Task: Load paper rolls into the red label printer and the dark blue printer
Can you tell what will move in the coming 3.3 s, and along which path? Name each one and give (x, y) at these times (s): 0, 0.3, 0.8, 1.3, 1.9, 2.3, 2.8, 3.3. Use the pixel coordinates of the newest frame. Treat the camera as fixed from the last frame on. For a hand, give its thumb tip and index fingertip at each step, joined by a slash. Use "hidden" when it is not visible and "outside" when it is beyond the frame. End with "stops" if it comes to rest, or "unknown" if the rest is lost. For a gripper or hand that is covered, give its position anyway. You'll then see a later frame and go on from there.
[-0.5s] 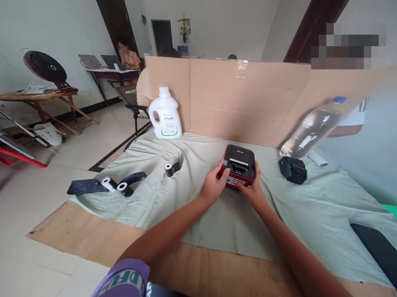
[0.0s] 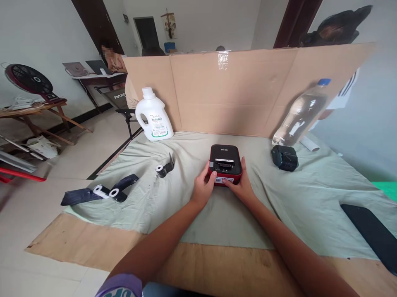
left hand: (214, 171)/(210, 160) (214, 172)/(210, 160) (213, 170)/(212, 163) (208, 164)/(212, 167) (210, 161)/(206, 170) (209, 163)/(210, 170) (208, 164)/(211, 169) (207, 163)/(212, 166)
right hand: (222, 180)/(243, 157) (223, 180)/(241, 157) (223, 180)/(238, 159) (223, 180)/(236, 161) (223, 180)/(236, 161) (223, 180)/(236, 160) (223, 180)/(241, 157) (223, 180)/(236, 158)

